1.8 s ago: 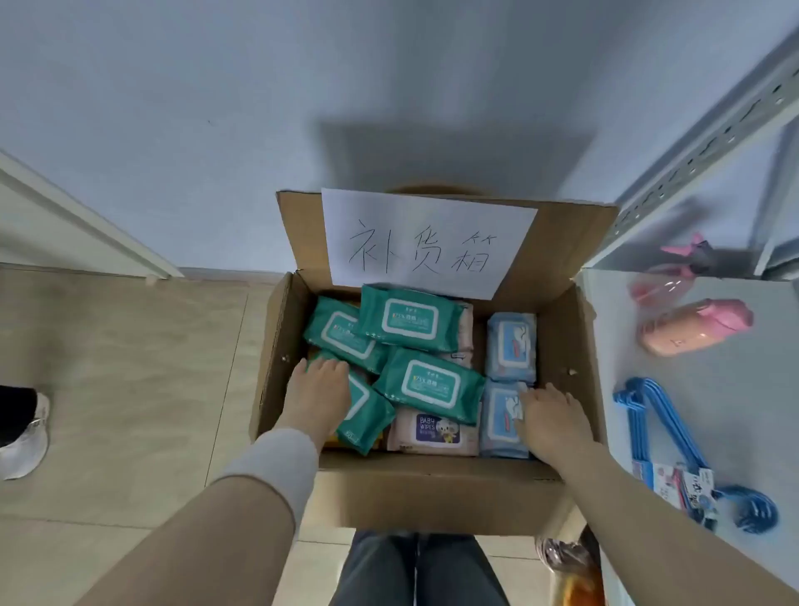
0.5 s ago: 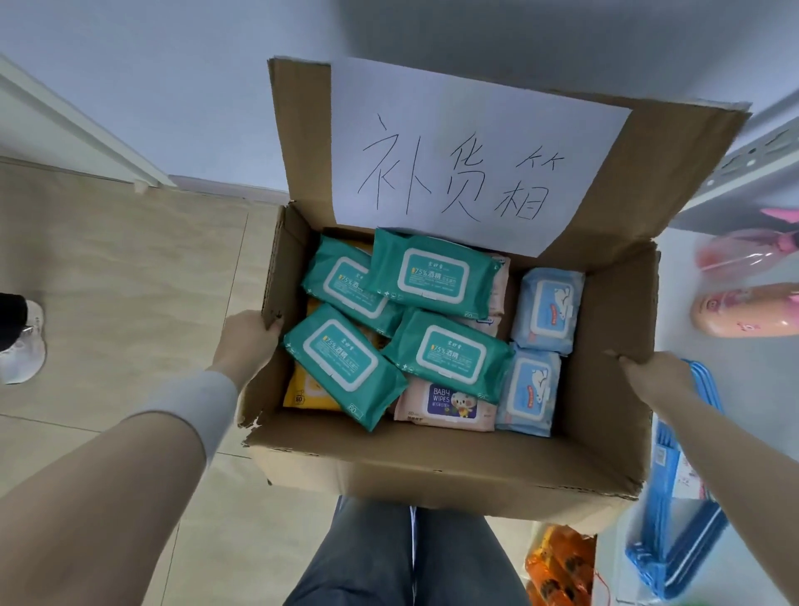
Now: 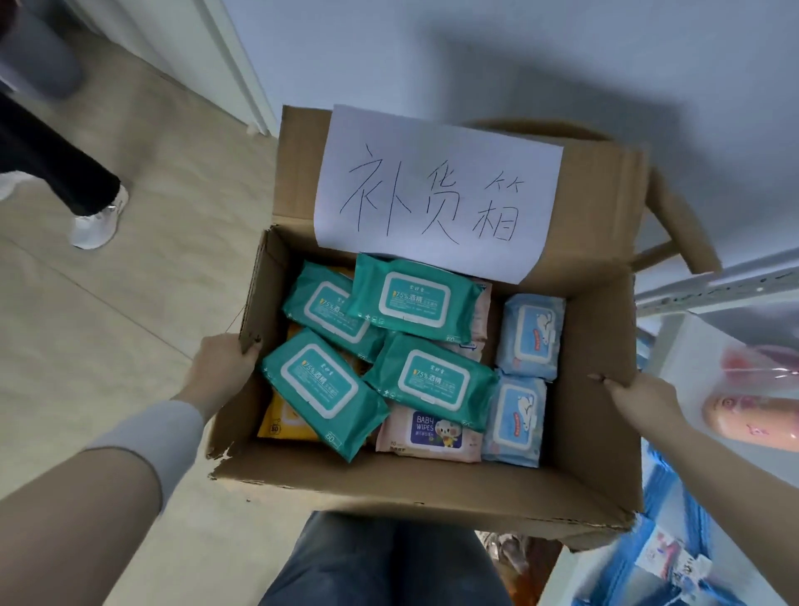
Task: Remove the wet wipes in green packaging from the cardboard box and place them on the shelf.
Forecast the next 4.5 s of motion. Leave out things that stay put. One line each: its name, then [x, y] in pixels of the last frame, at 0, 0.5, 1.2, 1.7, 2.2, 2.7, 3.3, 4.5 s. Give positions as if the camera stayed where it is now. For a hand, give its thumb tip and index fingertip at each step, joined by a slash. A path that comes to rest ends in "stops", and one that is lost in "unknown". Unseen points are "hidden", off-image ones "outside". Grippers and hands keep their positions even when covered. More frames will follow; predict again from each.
cardboard box with paper sign: [439, 350] [279, 443] outside outside outside outside outside outside
green wet wipes pack: [415, 299] [232, 402] outside outside outside outside outside outside
green wet wipes pack: [433, 380] [302, 466] outside outside outside outside outside outside
green wet wipes pack: [333, 311] [156, 469] outside outside outside outside outside outside
green wet wipes pack: [323, 389] [189, 556] outside outside outside outside outside outside
pink baby wipes pack: [479, 312] [297, 380] outside outside outside outside outside outside
pink baby wipes pack: [432, 434] [331, 518] outside outside outside outside outside outside
left hand: [256, 337]/[240, 359] [93, 544]/[86, 574] outside outside outside outside outside outside
right hand: [601, 373]/[613, 397] [462, 359]/[477, 389] [39, 495]/[36, 513] outside outside outside outside outside

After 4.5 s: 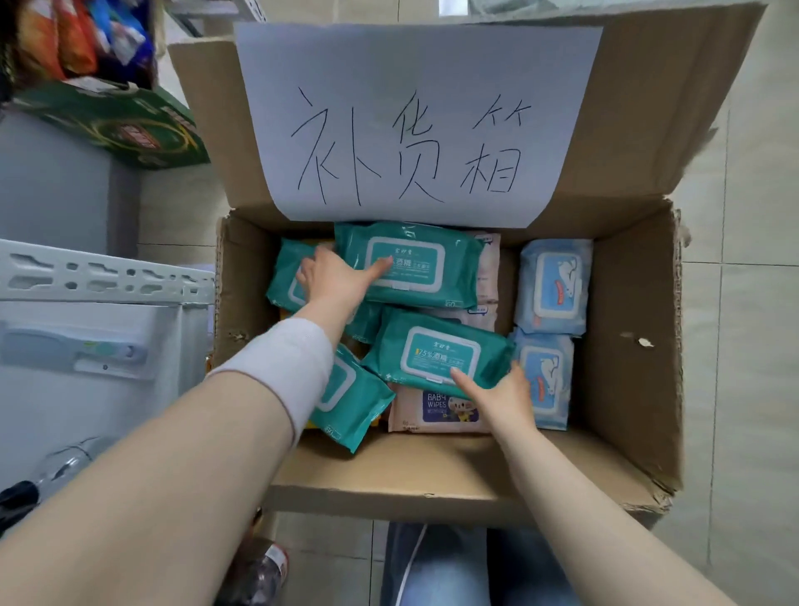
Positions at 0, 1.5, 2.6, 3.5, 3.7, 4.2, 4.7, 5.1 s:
green wet wipes pack: [407, 265] outside hidden hidden hidden hidden hidden hidden
green wet wipes pack: [441, 356] outside hidden hidden hidden hidden hidden hidden
left hand: [391, 257]/[329, 248] outside unknown
right hand: [449, 372]/[497, 356] outside unknown

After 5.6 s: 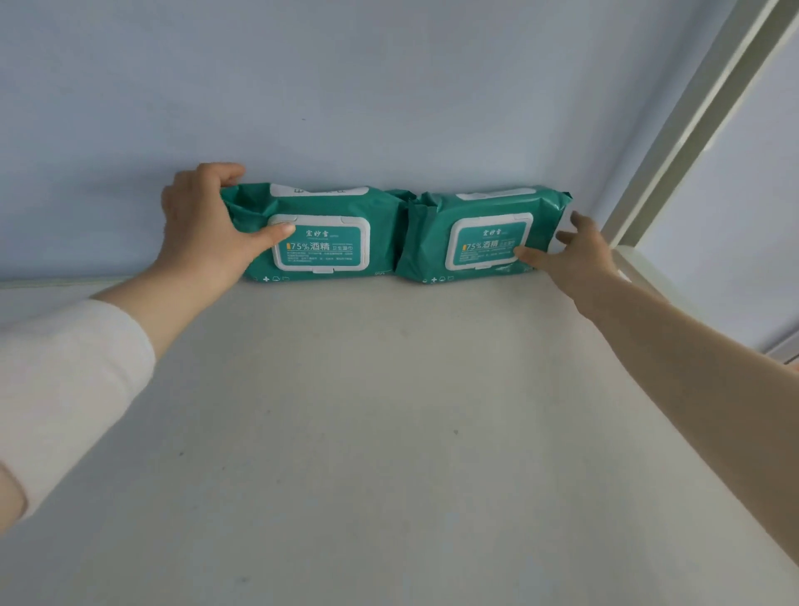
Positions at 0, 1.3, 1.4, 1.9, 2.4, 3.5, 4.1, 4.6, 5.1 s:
green wet wipes pack: [484, 235] hidden hidden hidden hidden hidden [494, 217] stops
green wet wipes pack: hidden outside outside outside outside hidden outside [307, 294] [317, 265]
green wet wipes pack: hidden outside outside outside outside hidden hidden [520, 293] [506, 265]
left hand: [285, 223]/[238, 168] outside outside outside outside unknown

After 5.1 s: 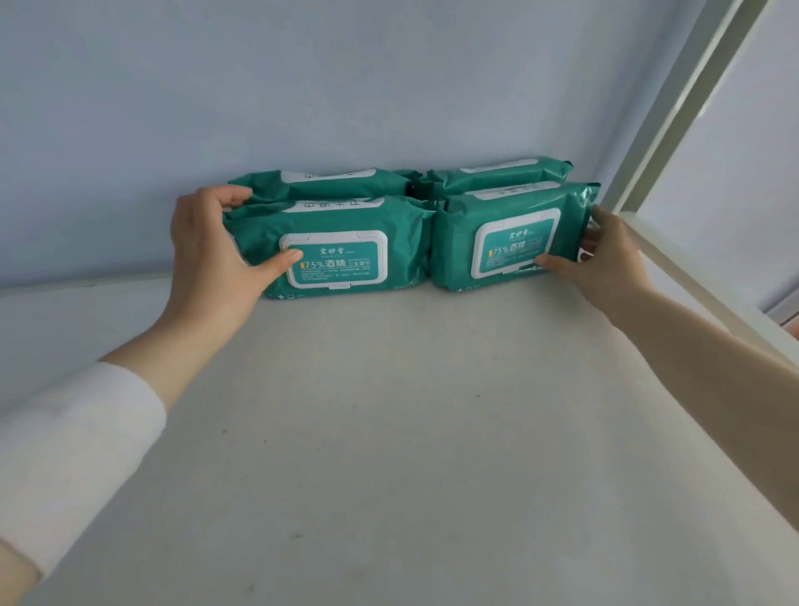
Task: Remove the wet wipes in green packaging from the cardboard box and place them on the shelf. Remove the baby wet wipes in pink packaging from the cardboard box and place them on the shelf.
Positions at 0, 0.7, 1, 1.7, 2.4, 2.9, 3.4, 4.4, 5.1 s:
green wet wipes pack: [512, 237] [495, 241] stops
pink baby wipes pack: outside outside outside outside outside outside hidden [87, 322] [116, 233]
left hand: [294, 253]/[243, 195] outside/[548, 461] unknown
right hand: [533, 259]/[585, 210] outside unknown

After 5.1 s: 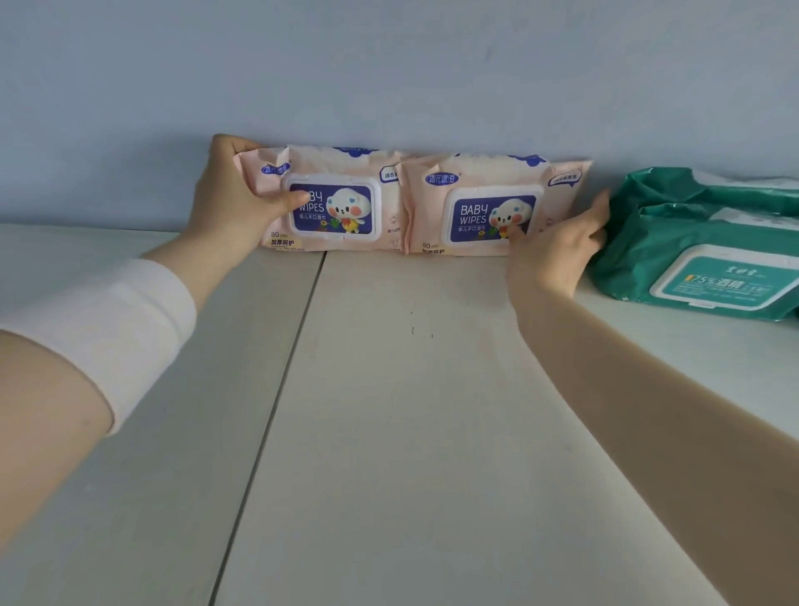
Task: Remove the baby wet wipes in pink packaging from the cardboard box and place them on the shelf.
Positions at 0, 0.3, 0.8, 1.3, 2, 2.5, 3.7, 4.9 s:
pink baby wipes pack: [327, 202] [325, 203] [311, 161] stops
pink baby wipes pack: [492, 209] [488, 210] [493, 182] stops
pink baby wipes pack: outside outside outside outside outside outside hidden [293, 230]
pink baby wipes pack: outside outside outside outside outside outside hidden [490, 246]
left hand: [304, 193]/[255, 147] [305, 210]/[241, 132] [470, 503]/[469, 384] unknown
right hand: [517, 227]/[605, 194] [485, 248]/[557, 204] [732, 605]/[759, 477] unknown

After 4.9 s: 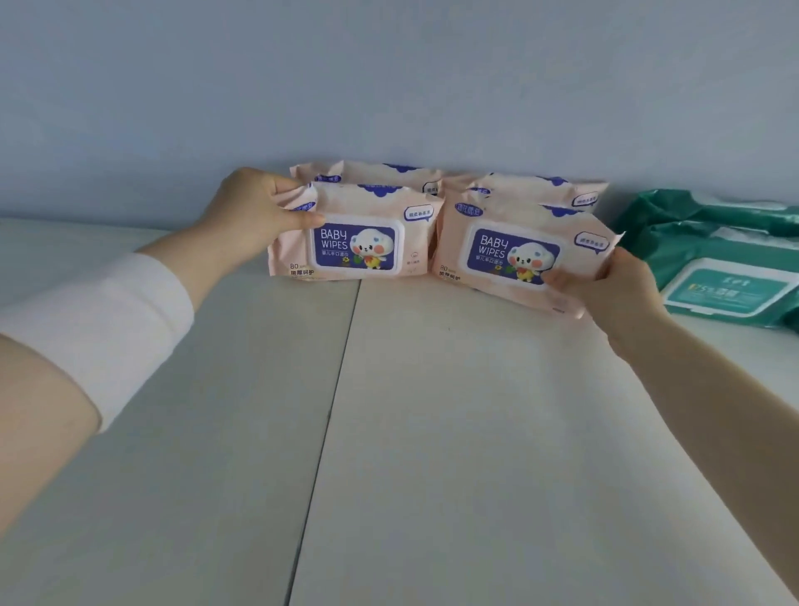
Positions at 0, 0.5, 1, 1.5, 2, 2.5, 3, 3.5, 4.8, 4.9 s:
pink baby wipes pack: outside outside outside outside outside outside outside outside [213, 522] [270, 420]
pink baby wipes pack: hidden hidden outside outside outside outside outside outside [678, 545] [622, 429]
left hand: [324, 219]/[322, 198] [335, 225]/[316, 146] outside/[741, 509] unknown
right hand: [539, 273]/[567, 249] [531, 279]/[605, 248] outside unknown

